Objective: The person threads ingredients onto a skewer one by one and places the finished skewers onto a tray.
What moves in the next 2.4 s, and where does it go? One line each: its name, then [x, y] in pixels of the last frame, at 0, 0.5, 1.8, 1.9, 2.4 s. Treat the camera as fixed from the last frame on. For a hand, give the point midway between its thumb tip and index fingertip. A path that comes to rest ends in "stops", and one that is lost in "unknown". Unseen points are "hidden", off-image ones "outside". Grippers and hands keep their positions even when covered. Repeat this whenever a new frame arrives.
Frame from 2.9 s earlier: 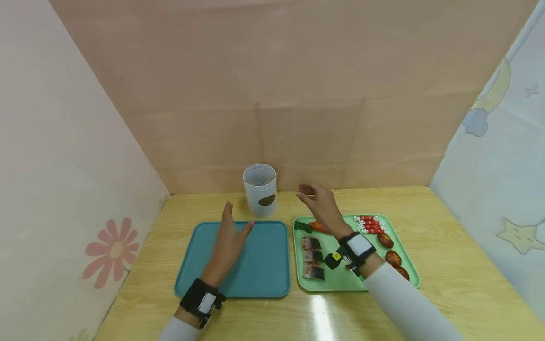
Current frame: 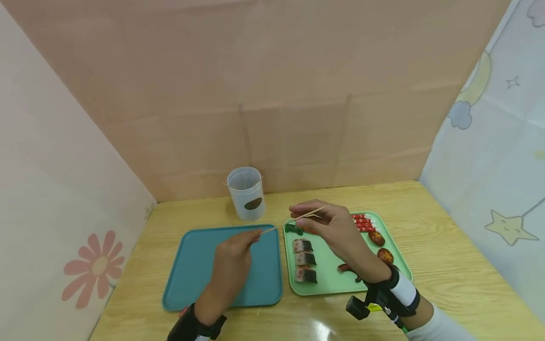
toy fish chunk: [302, 245] [299, 245] [305, 202] [305, 200] [297, 205]

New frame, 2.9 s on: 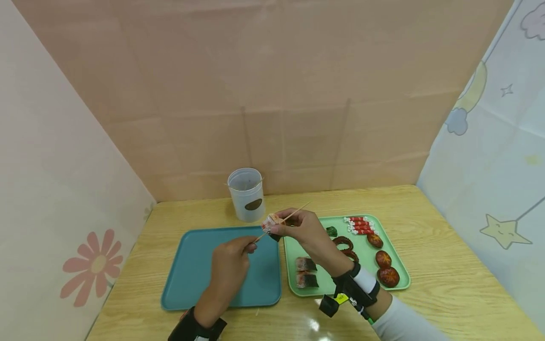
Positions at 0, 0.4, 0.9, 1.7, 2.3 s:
wooden skewer: [275, 225] [273, 229] [261, 227] [257, 227] [265, 231]
toy fish chunk: [272, 228] [264, 234] [252, 235] [249, 233] [256, 238]
toy fish chunk: [306, 264] [306, 264] [302, 264] [302, 237] [299, 207]
left hand: [256, 243] [247, 247] [235, 251] [234, 249] [240, 253]
right hand: [278, 224] [279, 244] [304, 267] [302, 233] [303, 200]

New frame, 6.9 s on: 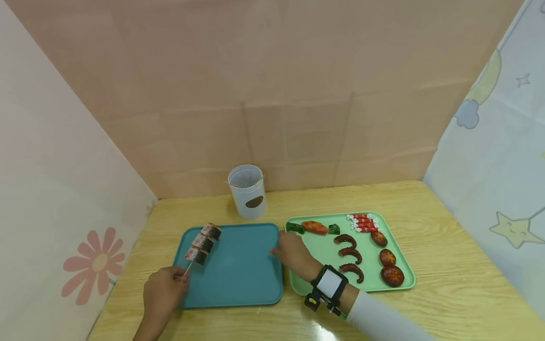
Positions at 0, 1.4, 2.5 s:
wooden skewer: [197, 254] [182, 267] [179, 273]
toy fish chunk: [197, 256] [183, 262] [183, 264]
toy fish chunk: [204, 243] [188, 251] [189, 251]
toy fish chunk: [210, 232] [193, 240] [194, 240]
left hand: [189, 281] [172, 285] [246, 190]
right hand: [279, 253] [286, 247] [262, 176]

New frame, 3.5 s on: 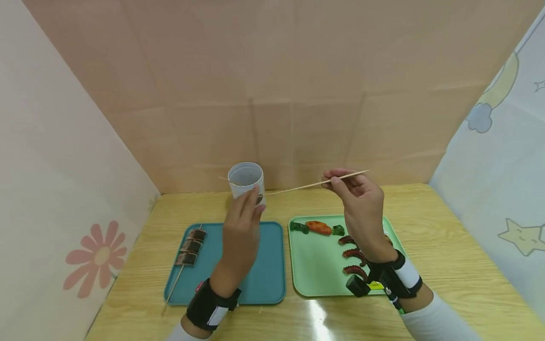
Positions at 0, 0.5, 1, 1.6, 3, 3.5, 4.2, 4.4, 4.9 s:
wooden skewer: hidden [319, 206] [306, 214] [296, 228] [291, 224] [291, 222] [305, 220] [320, 218] [296, 212]
toy octopus tentacle: [346, 240] [346, 240] [346, 240] [346, 238] [341, 216] [339, 212] [327, 216] [307, 218] [283, 217]

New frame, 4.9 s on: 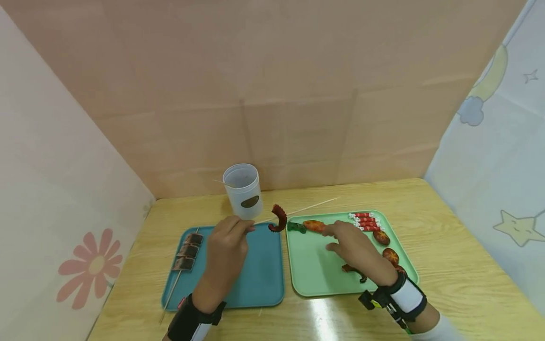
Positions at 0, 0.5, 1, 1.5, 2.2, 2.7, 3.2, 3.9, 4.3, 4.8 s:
wooden skewer: [293, 212] [290, 215] [292, 218] [294, 219] [300, 224] [296, 220] [284, 213] [289, 217] [296, 220] [295, 220]
toy octopus tentacle: [280, 218] [277, 219] [280, 223] [281, 223] [290, 226] [288, 223] [273, 218] [278, 220] [283, 225] [282, 226]
toy octopus tentacle: [348, 249] [345, 247] [339, 213] [338, 211] [315, 218] [303, 219] [289, 212] [296, 216] [301, 222] [299, 222]
toy octopus tentacle: [351, 269] [351, 269] [351, 269] [351, 269] [351, 269] [350, 268] [349, 268] [346, 245] [341, 210] [339, 211]
right hand: [327, 247] [349, 257] [344, 210] [346, 205] [320, 217] [309, 221] [351, 278] [346, 245] [347, 208] [347, 206]

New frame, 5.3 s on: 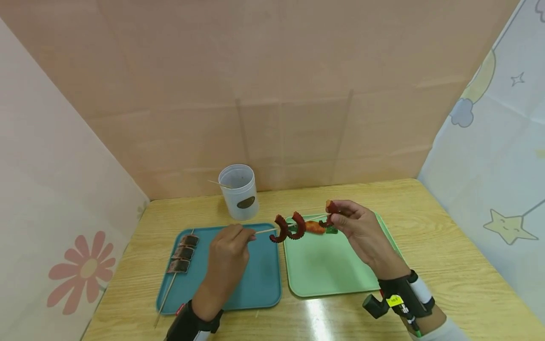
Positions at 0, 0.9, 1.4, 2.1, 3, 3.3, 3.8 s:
wooden skewer: [294, 224] [297, 228] [296, 230] [211, 250] [196, 266] [197, 265] hidden
toy octopus tentacle: [282, 228] [284, 233] [284, 232] [212, 252] [199, 262] [200, 262] hidden
toy octopus tentacle: [300, 224] [301, 230] [301, 231] [220, 239] [205, 249] [205, 249] hidden
toy octopus tentacle: [331, 213] [317, 221] [319, 223] [225, 225] [208, 234] [208, 235] hidden
left hand: [255, 235] [257, 241] [256, 240] [203, 284] [192, 301] [197, 276] unknown
right hand: [337, 210] [322, 219] [323, 221] [281, 259] [284, 255] [283, 253] unknown

